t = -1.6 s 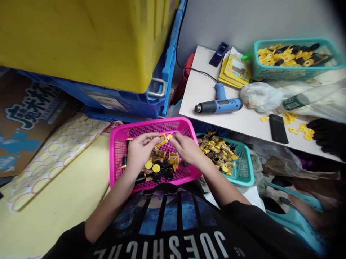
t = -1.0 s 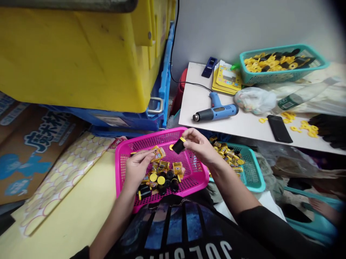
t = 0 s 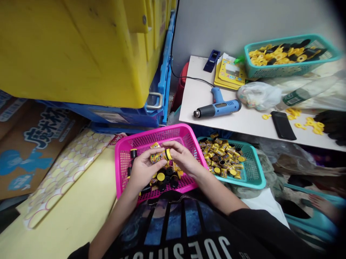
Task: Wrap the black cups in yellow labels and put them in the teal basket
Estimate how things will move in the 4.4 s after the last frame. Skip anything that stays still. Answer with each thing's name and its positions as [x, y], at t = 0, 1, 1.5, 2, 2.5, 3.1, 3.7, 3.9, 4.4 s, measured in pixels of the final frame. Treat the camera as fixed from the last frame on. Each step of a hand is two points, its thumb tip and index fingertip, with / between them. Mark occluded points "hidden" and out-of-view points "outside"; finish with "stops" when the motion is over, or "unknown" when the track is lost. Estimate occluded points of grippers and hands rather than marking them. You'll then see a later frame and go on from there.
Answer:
yellow label sleeve: [178, 165] [178, 165] [178, 165] [177, 163] [177, 161] [167, 156] [169, 152] [162, 149] [164, 146]
left hand: [167, 161]/[163, 150] [163, 157]/[164, 153] [169, 156]/[170, 151] [159, 154]/[160, 151] [162, 154]/[164, 152] [167, 157]/[163, 149] [164, 154]/[159, 147] [165, 153]/[161, 144] [165, 149]/[159, 135]
right hand: [169, 152]/[164, 149] [180, 152]/[170, 147] [221, 163]/[223, 153] [168, 179]/[168, 168] [180, 158]/[178, 156] [173, 162]/[168, 165] [170, 151]/[180, 152] [169, 149]/[177, 151] [170, 141]/[169, 145]

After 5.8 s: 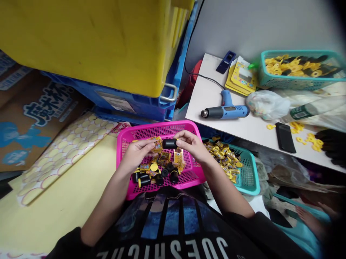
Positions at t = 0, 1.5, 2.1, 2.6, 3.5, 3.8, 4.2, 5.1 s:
yellow label sleeve: [156, 143] [159, 151] [162, 159] [218, 150] hidden hidden hidden hidden
black cup with yellow cap: [170, 144] [161, 151] [164, 158] [219, 150] hidden hidden hidden hidden
yellow label sleeve: hidden hidden hidden [186, 156] [177, 155] [177, 152] [169, 149] [158, 139]
left hand: [157, 144]/[157, 142] [171, 157]/[165, 147] [172, 162]/[170, 154] [178, 155]/[180, 140] [160, 146]/[162, 143] [161, 146]/[161, 146] [168, 149]/[163, 141] [156, 144]/[150, 137]
right hand: [176, 142]/[175, 139] [170, 148]/[161, 145] [175, 156]/[162, 150] [221, 156]/[220, 149] [181, 152]/[178, 151] [177, 149]/[177, 150] [182, 146]/[178, 145] [159, 142]/[162, 148]

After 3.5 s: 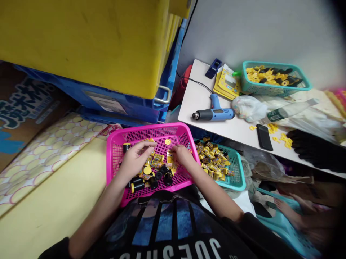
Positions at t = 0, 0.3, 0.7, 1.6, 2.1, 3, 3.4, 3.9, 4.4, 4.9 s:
yellow label sleeve: [171, 157] [171, 154] [164, 151] [152, 141] [137, 143] [145, 147] [147, 149] [147, 154] [149, 160] [151, 158]
black cup with yellow cap: hidden hidden hidden hidden hidden [158, 147] [157, 149] [151, 154] [153, 160] [155, 158]
left hand: [154, 148]/[156, 145] [155, 148]/[155, 148] [163, 151]/[157, 143] [150, 146]/[144, 139] [131, 142]/[131, 139] [141, 148]/[141, 142] [147, 152]/[148, 144] [158, 158]/[154, 149] [157, 160]/[158, 153] [158, 156]/[157, 152]
right hand: [174, 153]/[172, 152] [170, 150]/[170, 152] [176, 148]/[173, 146] [154, 144]/[156, 150] [148, 171]/[142, 172] [163, 146]/[162, 143] [161, 146]/[162, 147] [160, 147]/[147, 148] [160, 151]/[153, 151] [168, 149]/[153, 148]

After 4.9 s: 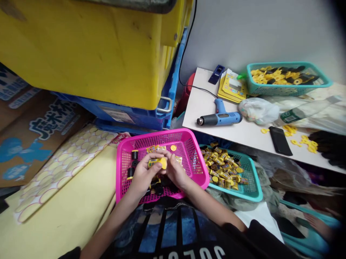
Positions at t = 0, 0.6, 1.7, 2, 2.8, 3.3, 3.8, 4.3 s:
yellow label sleeve: hidden [176, 164] [177, 169] [176, 168] [162, 150] [139, 148] [138, 152] [146, 156]
left hand: [161, 163]/[161, 158] [159, 154]/[161, 149] [165, 157]/[165, 154] [174, 162]/[175, 155] [161, 153]/[152, 143] [136, 147]/[135, 145] [134, 149]/[135, 149] [144, 154]/[144, 152]
right hand: [171, 155]/[157, 155] [198, 165]/[196, 162] [170, 166]/[171, 166] [166, 172]/[167, 174] [165, 153]/[166, 156] [157, 150]/[157, 155] [153, 196]/[154, 186] [166, 153]/[163, 141]

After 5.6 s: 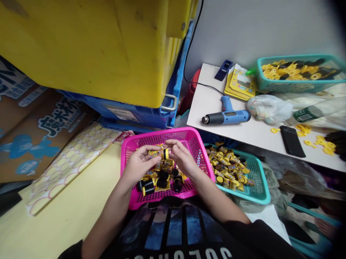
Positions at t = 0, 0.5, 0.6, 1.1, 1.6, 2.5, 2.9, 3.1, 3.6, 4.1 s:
yellow label sleeve: [155, 154] [160, 160] [160, 161] [162, 162] [169, 164] hidden hidden hidden hidden hidden
black cup with yellow cap: [162, 154] [164, 159] [164, 161] [166, 162] [172, 164] hidden hidden hidden hidden hidden
yellow label sleeve: hidden hidden hidden hidden [184, 165] [181, 161] [178, 154] [174, 155] [171, 155] [165, 150]
left hand: [163, 158]/[159, 150] [171, 163]/[167, 156] [171, 164]/[167, 158] [168, 163]/[168, 157] [172, 163]/[171, 150] [154, 151]/[156, 149] [161, 154]/[162, 150] [170, 158]/[169, 150] [171, 159]/[169, 147] [171, 157]/[167, 144]
right hand: [169, 150]/[165, 145] [170, 155]/[161, 153] [169, 156]/[162, 154] [170, 164]/[166, 152] [169, 173]/[167, 156] [182, 160]/[181, 158] [178, 153]/[178, 159] [173, 154]/[176, 161] [168, 159]/[171, 161] [167, 151]/[170, 144]

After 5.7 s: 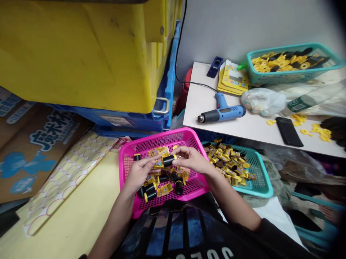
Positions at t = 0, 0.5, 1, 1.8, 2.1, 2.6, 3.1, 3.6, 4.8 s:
yellow label sleeve: [158, 163] [155, 161] [160, 164] [164, 170] [218, 157] hidden hidden hidden hidden
black cup with yellow cap: [169, 160] [162, 159] [162, 163] [165, 169] [219, 157] hidden hidden hidden hidden
yellow label sleeve: hidden hidden hidden hidden [186, 165] [181, 162] [178, 162] [169, 165] [159, 157]
left hand: [156, 160]/[160, 157] [164, 163]/[162, 155] [169, 168]/[164, 159] [172, 173]/[171, 166] [180, 169]/[178, 153] [160, 160]/[162, 157] [165, 162]/[165, 156] [162, 166]/[165, 173] [153, 159]/[150, 156]
right hand: [172, 164]/[171, 156] [164, 166]/[166, 156] [170, 160]/[158, 157] [171, 168]/[166, 160] [221, 161]/[219, 154] [178, 173]/[179, 172] [180, 159]/[182, 162] [179, 155]/[173, 164] [166, 177]/[169, 162]

